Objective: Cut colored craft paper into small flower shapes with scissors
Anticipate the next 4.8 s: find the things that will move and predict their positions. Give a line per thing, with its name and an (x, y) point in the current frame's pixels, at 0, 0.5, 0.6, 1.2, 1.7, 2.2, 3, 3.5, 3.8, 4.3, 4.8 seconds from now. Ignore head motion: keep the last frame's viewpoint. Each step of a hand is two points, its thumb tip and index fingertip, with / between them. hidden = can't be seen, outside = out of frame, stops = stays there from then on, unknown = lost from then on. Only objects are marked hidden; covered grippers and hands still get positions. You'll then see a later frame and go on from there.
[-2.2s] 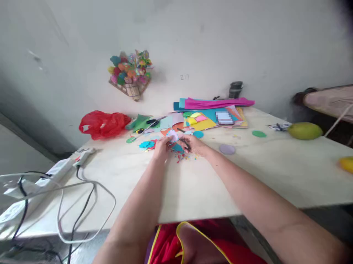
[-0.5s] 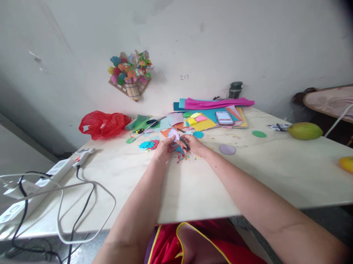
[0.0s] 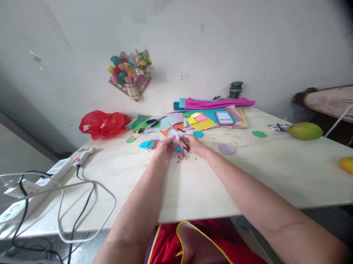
black-handled scissors: (183, 142) (184, 143) (184, 143) (183, 144) (185, 136) (188, 135) (187, 136) (186, 139) stops
lavender paper flower cutout: (174, 135) (173, 137) (173, 137) (172, 138) (175, 139) (182, 146) (177, 140) (171, 137) stops
left hand: (175, 136)/(174, 136) (173, 138)/(172, 138) (173, 138)/(171, 139) (172, 139)/(171, 140) (176, 140)/(174, 142) (183, 147)/(180, 148) (179, 141)/(178, 142) (172, 136)/(171, 136) (173, 135)/(172, 136) stops
right hand: (175, 143)/(178, 142) (174, 144)/(177, 144) (174, 145)/(177, 144) (174, 145)/(178, 144) (179, 139)/(182, 139) (183, 139)/(184, 133) (181, 141)/(182, 135) (180, 141)/(183, 144) stops

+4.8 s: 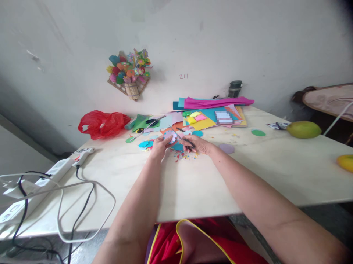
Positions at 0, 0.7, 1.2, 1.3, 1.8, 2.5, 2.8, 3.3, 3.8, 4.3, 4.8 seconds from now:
left hand: (175, 136)/(173, 137) (174, 137)/(172, 137) (174, 137)/(172, 137) (174, 137)/(171, 137) (173, 137)/(170, 135) (173, 137)/(168, 130) (173, 138)/(167, 129) (173, 139)/(168, 130) (174, 140)/(169, 130) (174, 138)/(172, 134) (175, 136)/(172, 136)
right hand: (179, 142)/(182, 146) (178, 142)/(183, 146) (178, 142)/(184, 146) (179, 143)/(184, 146) (178, 144)/(185, 147) (179, 145)/(185, 147) (180, 146)/(185, 148) (181, 148)/(186, 149) (181, 149)/(187, 149) (179, 145)/(184, 147) (177, 143)/(182, 146)

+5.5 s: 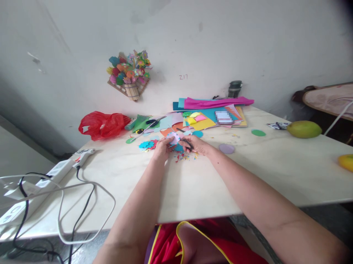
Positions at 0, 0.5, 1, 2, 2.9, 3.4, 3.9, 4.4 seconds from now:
lavender paper flower cutout: (173, 138) (173, 138) (173, 138) (172, 139) (179, 146) (179, 146) (173, 138) (169, 136)
left hand: (174, 138)/(172, 138) (173, 138)/(171, 138) (174, 137)/(170, 139) (172, 138)/(169, 138) (181, 145)/(179, 146) (182, 146)/(180, 145) (176, 139)/(174, 139) (173, 136)/(171, 137)
right hand: (177, 144)/(180, 145) (177, 144)/(180, 145) (176, 144)/(180, 145) (175, 145)/(181, 146) (181, 140)/(184, 134) (182, 140)/(183, 135) (180, 139)/(182, 139) (178, 142)/(182, 146)

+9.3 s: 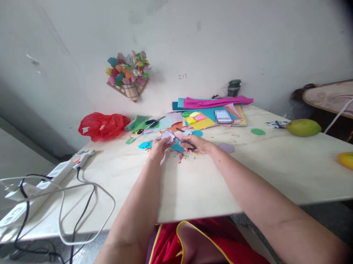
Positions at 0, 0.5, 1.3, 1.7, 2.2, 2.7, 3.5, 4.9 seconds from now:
lavender paper flower cutout: (168, 136) (172, 139) (173, 138) (173, 138) (171, 139) (174, 140) (175, 140) (168, 137)
left hand: (171, 137)/(170, 137) (173, 138)/(171, 139) (173, 138)/(171, 139) (172, 138)/(170, 139) (172, 138)/(170, 139) (175, 141)/(172, 143) (178, 143)/(177, 143) (171, 137)/(170, 137)
right hand: (178, 146)/(182, 147) (178, 145)/(180, 146) (175, 145)/(179, 146) (175, 145)/(179, 145) (175, 144)/(181, 147) (178, 142)/(181, 140) (180, 142)/(181, 136) (178, 145)/(184, 148)

